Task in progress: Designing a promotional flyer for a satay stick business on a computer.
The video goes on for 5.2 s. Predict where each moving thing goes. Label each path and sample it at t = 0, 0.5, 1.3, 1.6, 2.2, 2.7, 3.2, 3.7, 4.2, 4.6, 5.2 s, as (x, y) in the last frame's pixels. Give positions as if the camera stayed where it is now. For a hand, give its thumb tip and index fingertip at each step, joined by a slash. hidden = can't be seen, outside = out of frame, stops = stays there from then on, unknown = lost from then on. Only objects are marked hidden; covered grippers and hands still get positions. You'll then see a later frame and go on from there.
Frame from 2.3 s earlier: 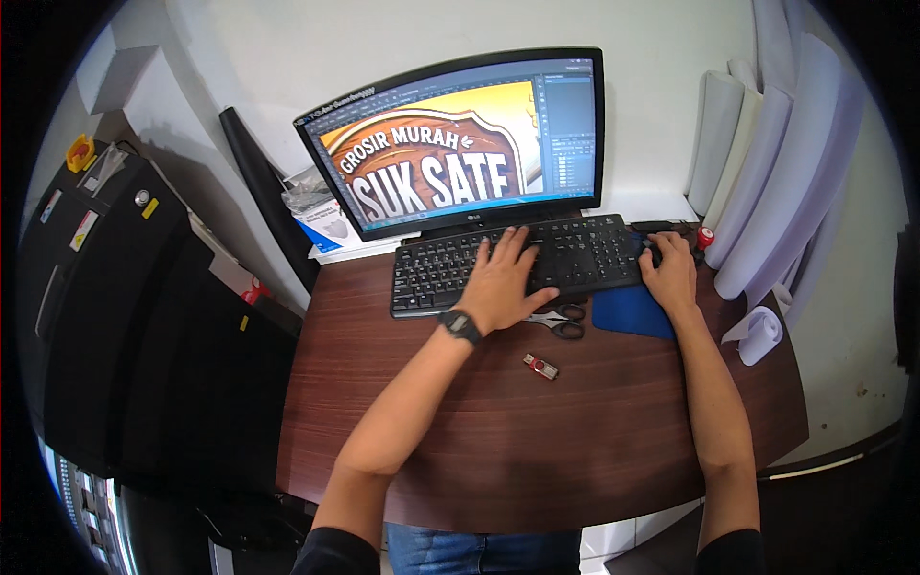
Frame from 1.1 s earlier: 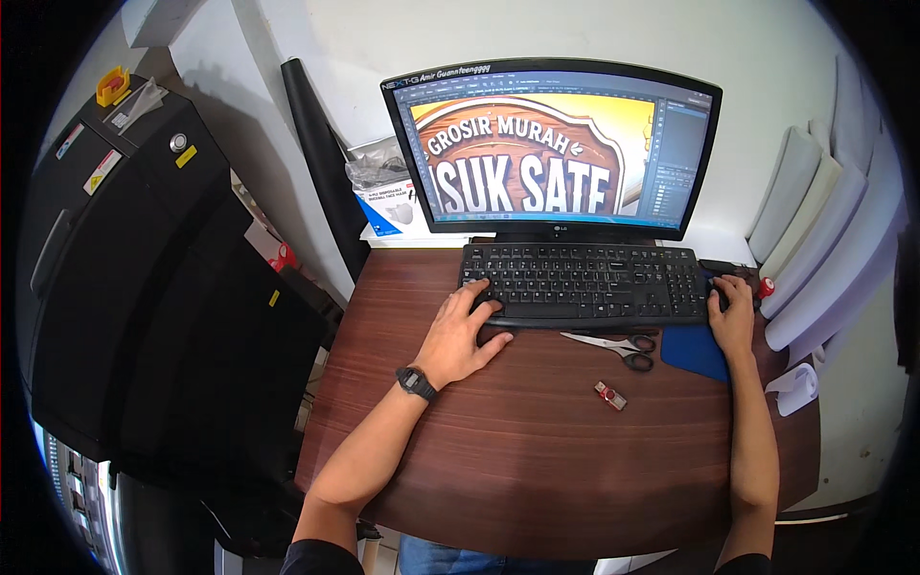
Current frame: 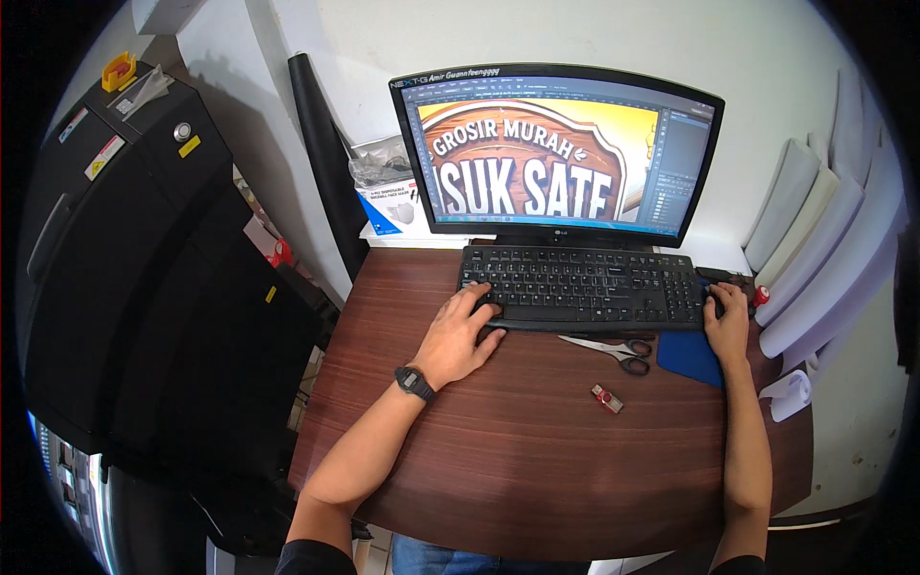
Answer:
left hand: (499, 333)/(495, 310) (499, 332)/(474, 304) (497, 331)/(473, 303) (497, 330)/(473, 303) (499, 335)/(491, 307) stops

